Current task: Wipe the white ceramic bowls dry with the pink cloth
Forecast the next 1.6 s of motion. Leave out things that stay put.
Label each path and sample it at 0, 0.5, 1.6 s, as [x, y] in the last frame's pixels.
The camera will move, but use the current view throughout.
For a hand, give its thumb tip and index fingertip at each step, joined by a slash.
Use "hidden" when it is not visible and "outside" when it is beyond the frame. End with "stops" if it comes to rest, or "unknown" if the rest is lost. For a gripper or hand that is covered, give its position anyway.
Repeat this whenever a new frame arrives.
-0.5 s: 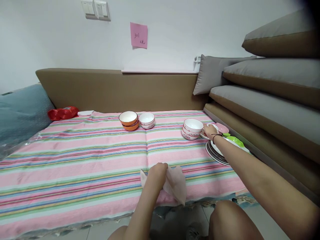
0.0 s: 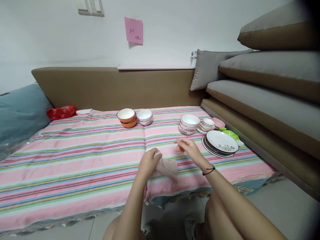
pale pink cloth: [166, 167] [162, 164] [165, 148]
left hand: [160, 155]/[161, 157] [159, 152]/[156, 157] [169, 153]/[173, 151]
right hand: [177, 141]/[175, 143] [169, 149]/[171, 152] [159, 159]/[159, 164]

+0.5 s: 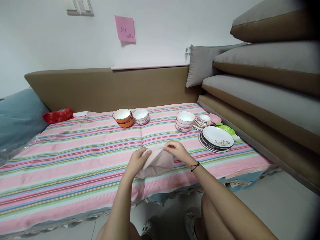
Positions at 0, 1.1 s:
pale pink cloth: [157, 163] [159, 146]
left hand: [153, 151]/[151, 156] [163, 151]/[167, 149]
right hand: [163, 148]/[165, 150] [154, 158]/[154, 163]

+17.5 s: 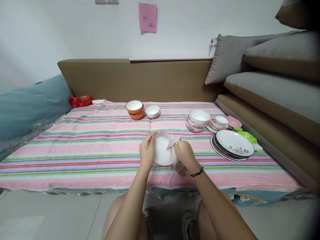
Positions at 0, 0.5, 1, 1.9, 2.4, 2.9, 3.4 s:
white ceramic bowl with red rim: [165, 149] [168, 153] [165, 146] [164, 154] stops
left hand: [154, 136]/[158, 133] [160, 139]/[165, 136] [155, 137]/[158, 133] [156, 139]/[157, 139] [164, 144]/[165, 141] [161, 141]/[162, 137] [163, 141]/[163, 132]
right hand: [178, 144]/[174, 147] [170, 144]/[169, 139] [175, 143]/[172, 144] [173, 145]/[171, 142] stops

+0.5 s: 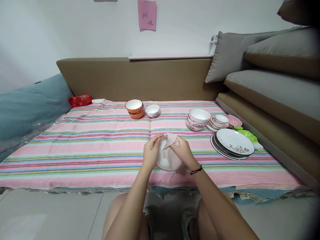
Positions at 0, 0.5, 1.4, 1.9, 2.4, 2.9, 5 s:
white ceramic bowl with red rim: [168, 153] [165, 146] [164, 153] [164, 155] [163, 154] [164, 153] [163, 140]
pale pink cloth: [174, 148] [176, 156] [174, 155] [174, 154] [174, 154] [174, 154] hidden
left hand: [160, 138]/[165, 135] [154, 136]/[157, 132] [156, 139]/[157, 138] [163, 143]/[165, 140] [161, 140]/[162, 136] [163, 140]/[163, 131] [149, 134]/[157, 133]

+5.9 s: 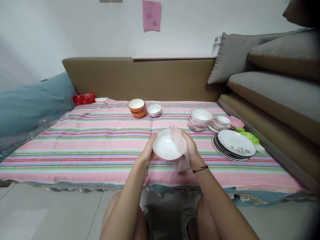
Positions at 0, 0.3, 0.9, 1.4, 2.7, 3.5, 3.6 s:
white ceramic bowl with red rim: [168, 145] [170, 149] [161, 137] [165, 149] [169, 141] stops
pale pink cloth: [181, 147] [183, 150] [171, 150] [180, 151] [180, 150] [177, 148] [177, 148]
left hand: [157, 134]/[164, 135] [160, 134]/[166, 135] [148, 131]/[155, 129] [157, 135]/[162, 138] [165, 135]/[167, 142] [168, 134]/[170, 137] [170, 135]/[170, 138]
right hand: [181, 130]/[175, 128] [180, 133]/[173, 129] [175, 134]/[174, 125] [178, 130]/[164, 131] [185, 131]/[175, 127] [181, 132]/[183, 122] [180, 132]/[182, 123]

